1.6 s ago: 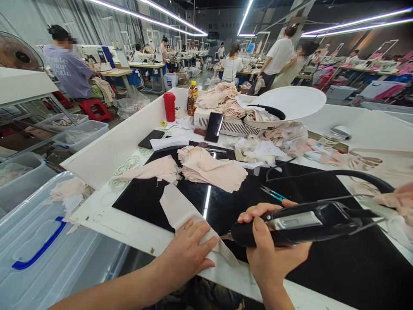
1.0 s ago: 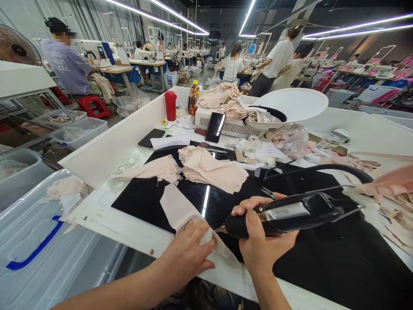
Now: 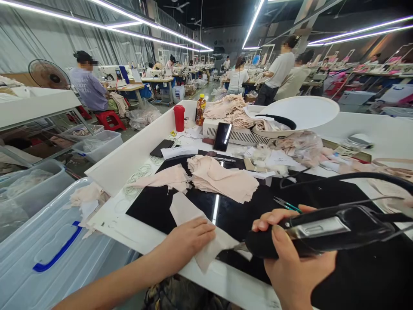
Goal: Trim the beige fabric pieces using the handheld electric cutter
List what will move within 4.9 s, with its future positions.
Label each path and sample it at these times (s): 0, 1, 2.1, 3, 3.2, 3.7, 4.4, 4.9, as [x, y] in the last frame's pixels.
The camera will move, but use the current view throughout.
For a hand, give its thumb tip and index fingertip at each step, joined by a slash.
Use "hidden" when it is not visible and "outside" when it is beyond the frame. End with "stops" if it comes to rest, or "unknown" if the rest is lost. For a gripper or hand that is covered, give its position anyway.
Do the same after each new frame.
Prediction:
black handheld electric cutter: [316, 233] [310, 245] [305, 231] [299, 226] [320, 247] [322, 251] [326, 252] [313, 238]
beige fabric piece: [201, 231] [196, 227] [197, 225] [197, 232] [201, 250] [203, 247] stops
left hand: [206, 240]/[217, 236] [216, 240]/[219, 234] [222, 260]/[229, 253] [231, 286]/[233, 258] outside/[240, 269] [227, 264]/[229, 254] [228, 279]/[233, 257] [230, 280]/[233, 256]
right hand: [265, 216]/[298, 208] [264, 231]/[293, 220] [261, 217]/[291, 210] [258, 214]/[287, 206] [268, 229]/[300, 219] [268, 233]/[300, 225] [270, 233]/[303, 224] [264, 222]/[295, 216]

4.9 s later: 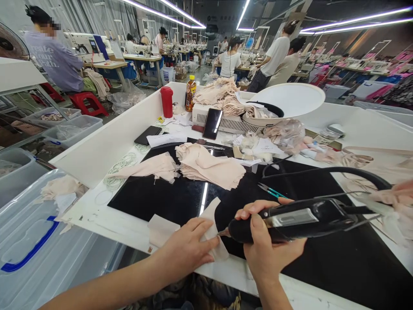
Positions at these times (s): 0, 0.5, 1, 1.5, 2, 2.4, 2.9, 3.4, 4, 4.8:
black handheld electric cutter: [294, 221] [282, 212] [300, 223] [317, 222] [293, 213] [278, 206] [272, 204] [271, 202] [264, 192] [321, 194]
beige fabric piece: [190, 232] [190, 231] [205, 249] [204, 248] [201, 249] [204, 249] [203, 250] [200, 249] [200, 248] [200, 245]
left hand: [215, 261]/[218, 240] [216, 266]/[219, 241] [215, 241]/[217, 235] [205, 238]/[211, 231] [206, 244]/[212, 235] [207, 244]/[214, 235] [211, 236]/[214, 225] [203, 231]/[210, 223] [203, 231]/[211, 224] [201, 215]/[210, 216]
right hand: [249, 208]/[278, 201] [243, 201]/[272, 194] [247, 210]/[276, 203] [244, 211]/[275, 203] [246, 203]/[278, 197] [244, 197]/[273, 192] [239, 197]/[269, 191] [239, 197]/[269, 191] [238, 188]/[265, 185] [262, 195]/[298, 187]

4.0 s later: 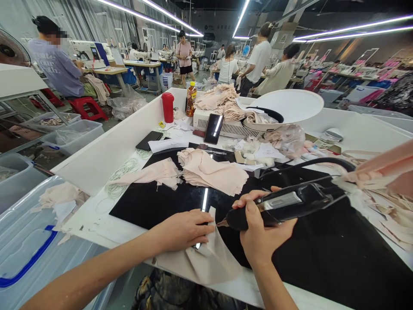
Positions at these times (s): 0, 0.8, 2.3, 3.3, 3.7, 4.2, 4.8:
black handheld electric cutter: [281, 205] [345, 208] [358, 195] stops
beige fabric piece: [206, 258] [206, 255] [202, 196] [213, 170] [208, 170] [214, 171] [214, 171]
left hand: [208, 240]/[216, 232] [205, 222]/[215, 223] [200, 179]/[199, 187] [200, 158]/[196, 161] [194, 163]/[193, 159] [192, 180]/[191, 181] [201, 195]/[192, 195]
right hand: [246, 196]/[273, 192] [270, 202]/[306, 194] [207, 178]/[203, 184] [231, 173]/[233, 163] [224, 177]/[222, 171] [218, 203]/[213, 195] [220, 200]/[222, 206]

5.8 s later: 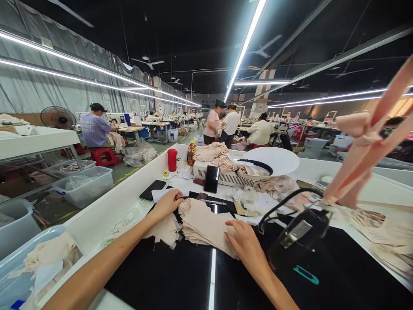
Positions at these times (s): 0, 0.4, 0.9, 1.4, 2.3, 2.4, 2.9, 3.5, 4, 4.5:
beige fabric piece: [163, 229] [159, 228] [157, 226] [190, 300] [195, 296] [195, 299] outside outside outside outside
left hand: [185, 199]/[183, 195] [163, 216]/[161, 211] [162, 213]/[163, 218] [195, 278]/[191, 291] [195, 282]/[190, 300] [197, 283]/[192, 305] [200, 286]/[193, 300] [211, 301]/[199, 309] [212, 278]/[213, 291] outside
right hand: [228, 233]/[224, 226] [224, 253]/[219, 250] [202, 275]/[203, 267] [197, 285]/[198, 281] [198, 304]/[200, 307] [198, 304]/[198, 306] outside outside outside outside

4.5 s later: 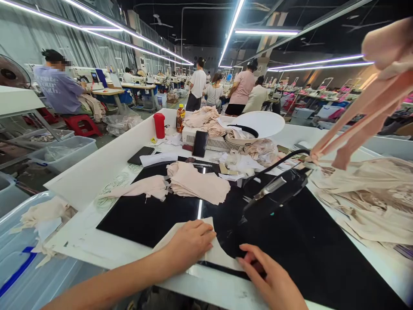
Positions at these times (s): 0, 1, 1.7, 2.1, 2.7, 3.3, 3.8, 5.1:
black handheld electric cutter: [276, 192] [238, 184] [237, 179] [241, 178] [241, 178] [238, 180] [283, 205] [298, 213]
beige fabric piece: [203, 247] [206, 252] [203, 250] [201, 249] [201, 249] [199, 250] [193, 233] [176, 229]
left hand: [211, 245]/[215, 237] [223, 252]/[218, 234] [219, 251]/[217, 234] [217, 248]/[216, 233] [216, 247]/[216, 233] [217, 248]/[216, 233] [200, 229]/[205, 219] [214, 262]/[219, 246]
right hand: [240, 258]/[239, 250] [231, 188]/[252, 175] [226, 188]/[244, 180] [225, 189]/[243, 180] [225, 189]/[242, 180] [223, 190]/[239, 180] [256, 208]/[276, 198] [244, 213]/[263, 204]

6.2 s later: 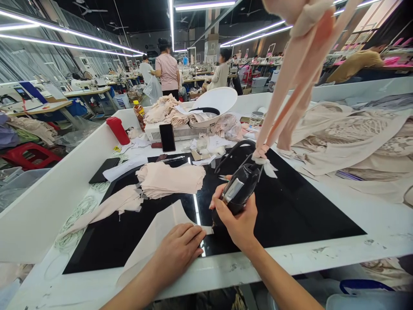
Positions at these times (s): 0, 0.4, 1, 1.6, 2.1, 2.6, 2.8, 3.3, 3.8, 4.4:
black handheld electric cutter: [237, 191] [235, 191] [240, 191] [237, 196] [241, 195] [243, 195] [244, 197] [245, 198] [247, 194] [233, 191]
beige fabric piece: [160, 234] [160, 234] [160, 234] [161, 229] [165, 226] [164, 227] stops
left hand: [204, 247]/[206, 233] [203, 248]/[206, 233] [203, 248]/[207, 233] [198, 233]/[207, 229] [199, 227]/[203, 228] [200, 228]/[203, 230] [201, 230]/[202, 233] [199, 233]/[204, 232] [200, 235]/[205, 232] [201, 236]/[206, 232]
right hand: [213, 198]/[228, 186] [211, 197]/[226, 186] [216, 195]/[229, 184] [216, 198]/[228, 186] [218, 199]/[231, 185] [218, 200]/[233, 185] [219, 202]/[233, 186] [220, 205]/[233, 188] [220, 199]/[235, 183] [209, 196]/[223, 183]

